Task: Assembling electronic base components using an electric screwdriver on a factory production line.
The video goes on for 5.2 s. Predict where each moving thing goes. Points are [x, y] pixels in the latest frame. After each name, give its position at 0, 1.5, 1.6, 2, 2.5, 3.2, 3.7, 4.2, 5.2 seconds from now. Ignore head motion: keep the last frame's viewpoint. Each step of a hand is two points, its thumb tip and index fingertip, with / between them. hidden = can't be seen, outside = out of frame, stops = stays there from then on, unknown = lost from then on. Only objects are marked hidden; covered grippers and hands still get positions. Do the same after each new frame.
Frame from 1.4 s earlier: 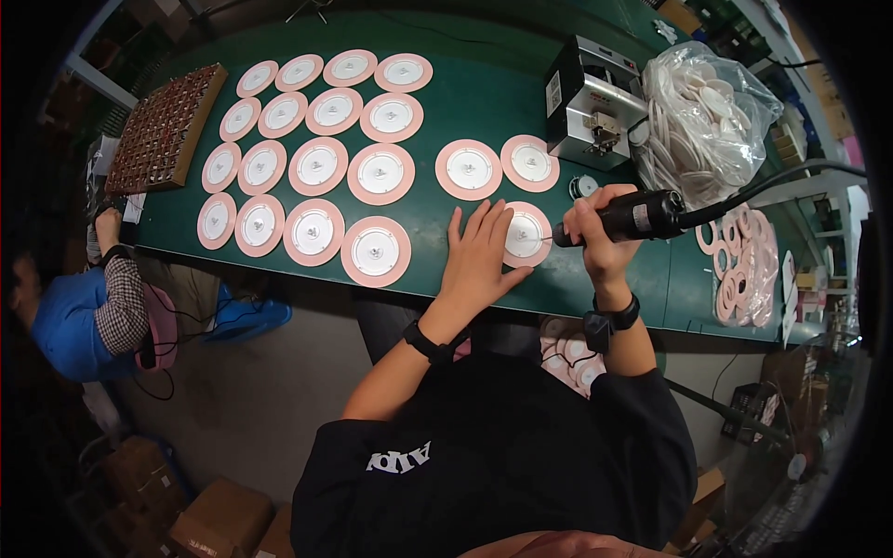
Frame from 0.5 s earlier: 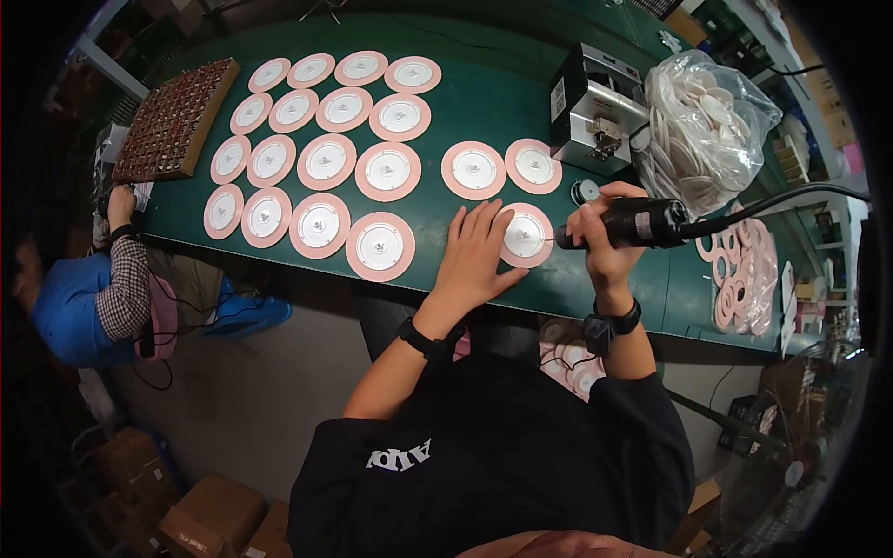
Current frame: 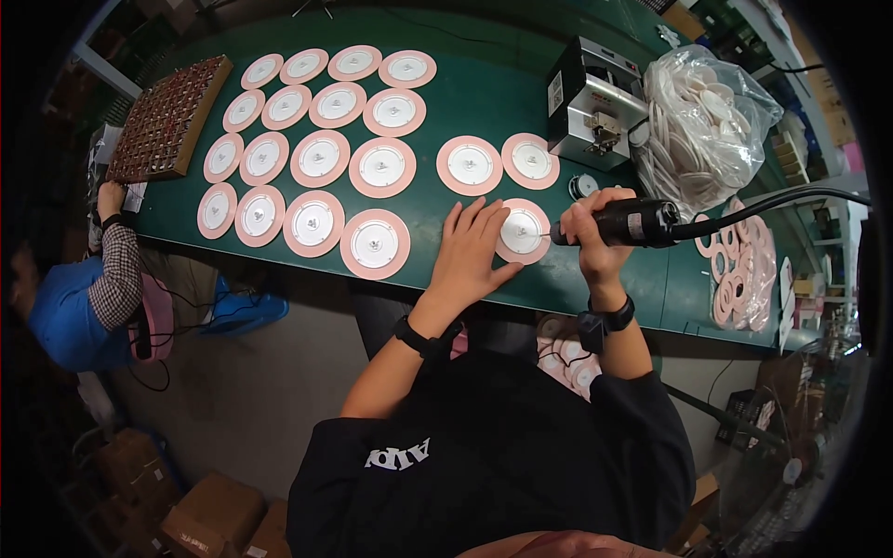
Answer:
black electric screwdriver: [624, 223] [680, 103] [681, 104] [652, 176] [678, 108] [587, 188] [591, 172] [683, 106] [612, 182]
right hand: [575, 207]/[598, 201] [654, 83]/[669, 77] [652, 86]/[666, 79] [623, 148]/[641, 133] [645, 86]/[659, 83] [532, 184]/[555, 168] [546, 163]/[564, 143] [658, 79]/[673, 81] [569, 168]/[589, 152]

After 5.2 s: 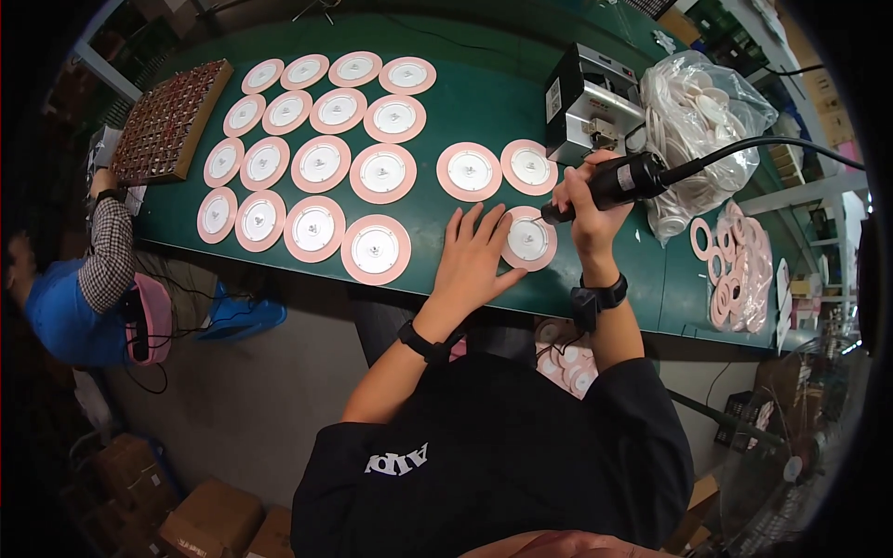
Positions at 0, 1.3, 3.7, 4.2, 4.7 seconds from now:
black electric screwdriver: [610, 186] [608, 246] [616, 181] [607, 174] [607, 180]
right hand: [567, 173]/[587, 157] [559, 237]/[587, 215] [574, 171]/[591, 155] [564, 167]/[583, 155] [565, 169]/[586, 155]

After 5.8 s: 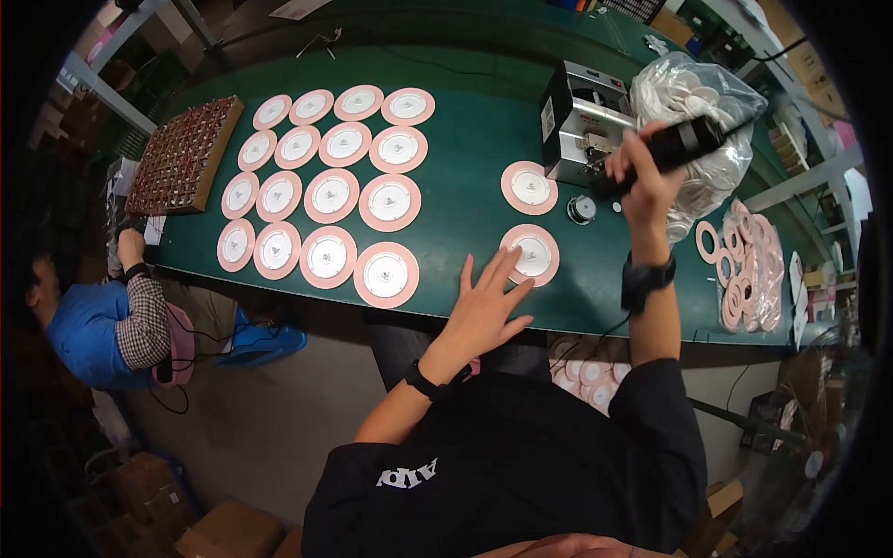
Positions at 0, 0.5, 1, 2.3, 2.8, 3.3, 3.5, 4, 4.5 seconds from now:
black electric screwdriver: [666, 151] [637, 212] [655, 112] [638, 249] [629, 245] [680, 164] [675, 124] [641, 204] [595, 221]
right hand: [626, 138]/[639, 130] [603, 198]/[620, 180] [626, 95]/[639, 94] [597, 238]/[614, 223] [583, 238]/[603, 232] [639, 146]/[655, 127] [642, 102]/[654, 97] [607, 185]/[621, 170] [551, 213]/[572, 202]

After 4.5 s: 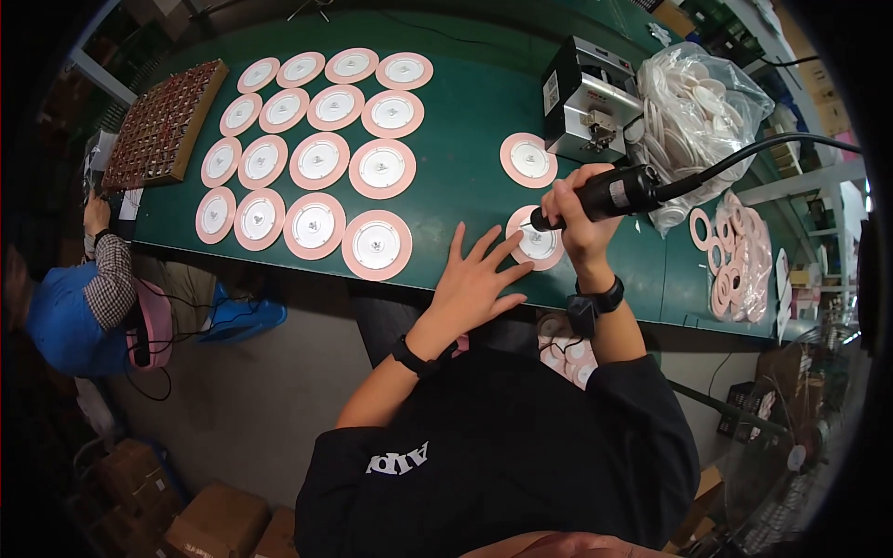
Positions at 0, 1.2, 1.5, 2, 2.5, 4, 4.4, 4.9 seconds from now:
black electric screwdriver: [600, 197] [691, 138] [668, 95] [637, 190] [619, 183] [628, 250] [606, 237] [632, 243]
right hand: [555, 186]/[577, 176] [656, 109]/[671, 108] [640, 74]/[656, 74] [598, 172]/[617, 157] [577, 173]/[598, 165] [585, 234]/[606, 220] [555, 229]/[577, 220] [595, 230]/[614, 217]

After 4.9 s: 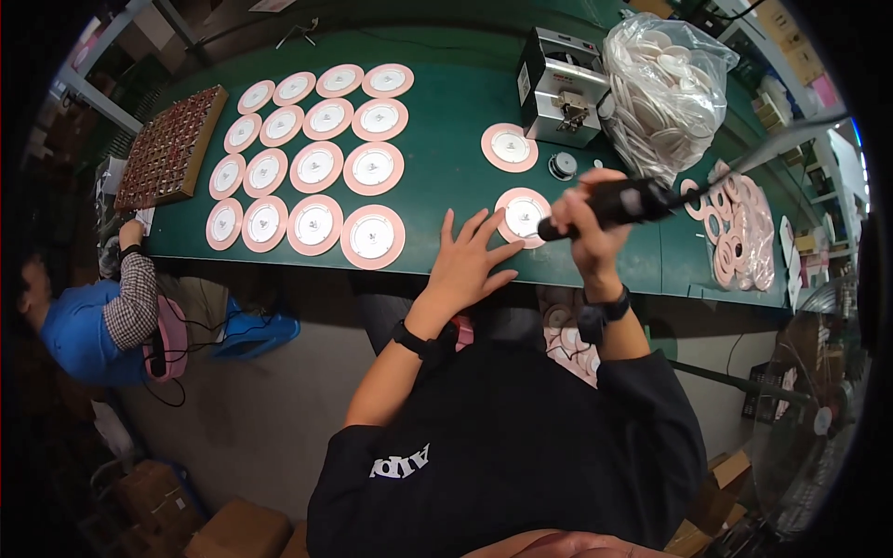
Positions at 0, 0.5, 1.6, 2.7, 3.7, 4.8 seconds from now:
black electric screwdriver: [611, 206] [673, 317] [645, 68] [598, 166] [592, 144] [647, 85]
pink-rimmed white disc base: [509, 148] [509, 148] [516, 210] stops
left hand: [513, 275]/[521, 245] [516, 252]/[526, 209] [509, 254]/[503, 221] [507, 252]/[505, 229] unknown
right hand: [574, 198]/[591, 184] [627, 300]/[653, 277] [611, 51]/[625, 49] [554, 165]/[571, 155] [551, 135]/[567, 124] [613, 73]/[621, 75]

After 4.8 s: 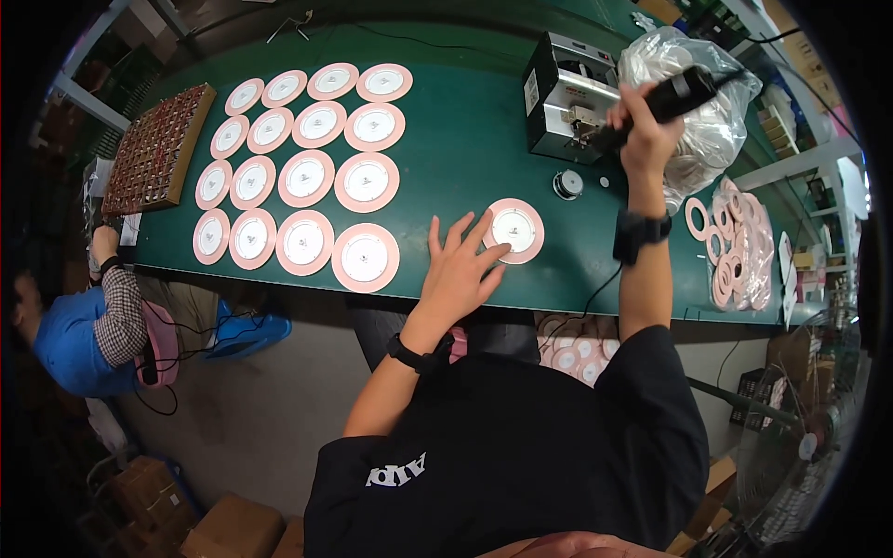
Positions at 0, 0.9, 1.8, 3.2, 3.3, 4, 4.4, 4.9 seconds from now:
black electric screwdriver: [661, 106] [559, 185] [631, 223] [584, 229] [580, 227] [652, 324] [659, 333] [675, 246]
pink-rimmed white disc base: [366, 257] [366, 257] [366, 257] [366, 257] [366, 257] [366, 257] [364, 257] [461, 265]
pink-rimmed white disc base: [304, 243] [304, 243] [304, 243] [304, 243] [304, 243] [304, 243] [304, 243] [392, 248]
right hand: [625, 90]/[634, 92] [507, 183]/[527, 167] [591, 202]/[611, 182] [533, 221]/[552, 207] [531, 220]/[551, 208] [625, 300]/[648, 287] [653, 321]/[681, 288] [654, 218]/[675, 190]

